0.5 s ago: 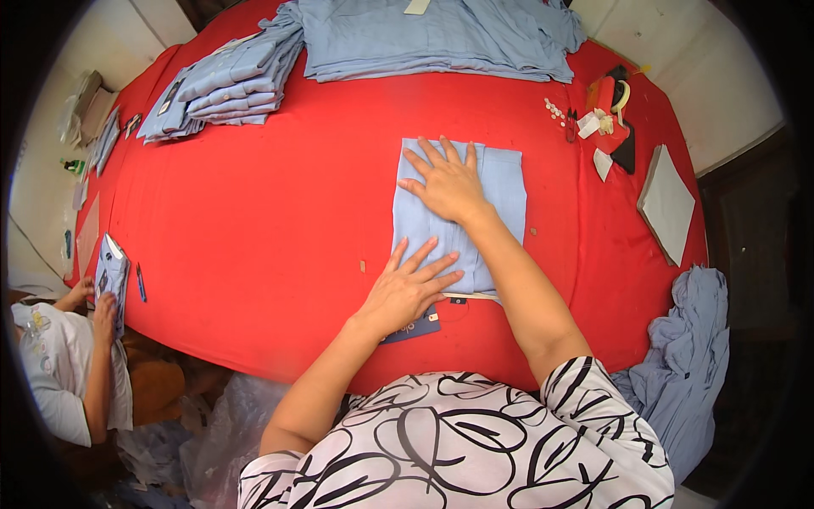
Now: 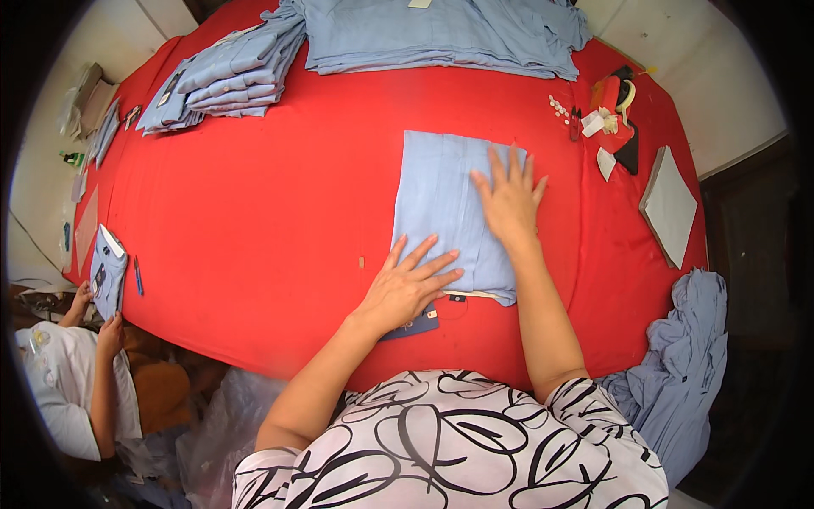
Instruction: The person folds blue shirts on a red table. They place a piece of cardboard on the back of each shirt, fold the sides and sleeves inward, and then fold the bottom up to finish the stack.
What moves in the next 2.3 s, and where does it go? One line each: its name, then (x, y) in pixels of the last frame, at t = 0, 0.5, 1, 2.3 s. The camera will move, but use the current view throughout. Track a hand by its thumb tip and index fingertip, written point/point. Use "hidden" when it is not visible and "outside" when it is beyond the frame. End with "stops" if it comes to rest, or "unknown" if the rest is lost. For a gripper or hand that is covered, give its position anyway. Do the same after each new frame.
left hand: (442, 294)/(458, 271) (443, 268)/(449, 233) (398, 255)/(393, 247) (409, 259)/(394, 271)
right hand: (469, 173)/(494, 145) (526, 217)/(525, 208) (518, 247)/(517, 243) (512, 245)/(518, 257)

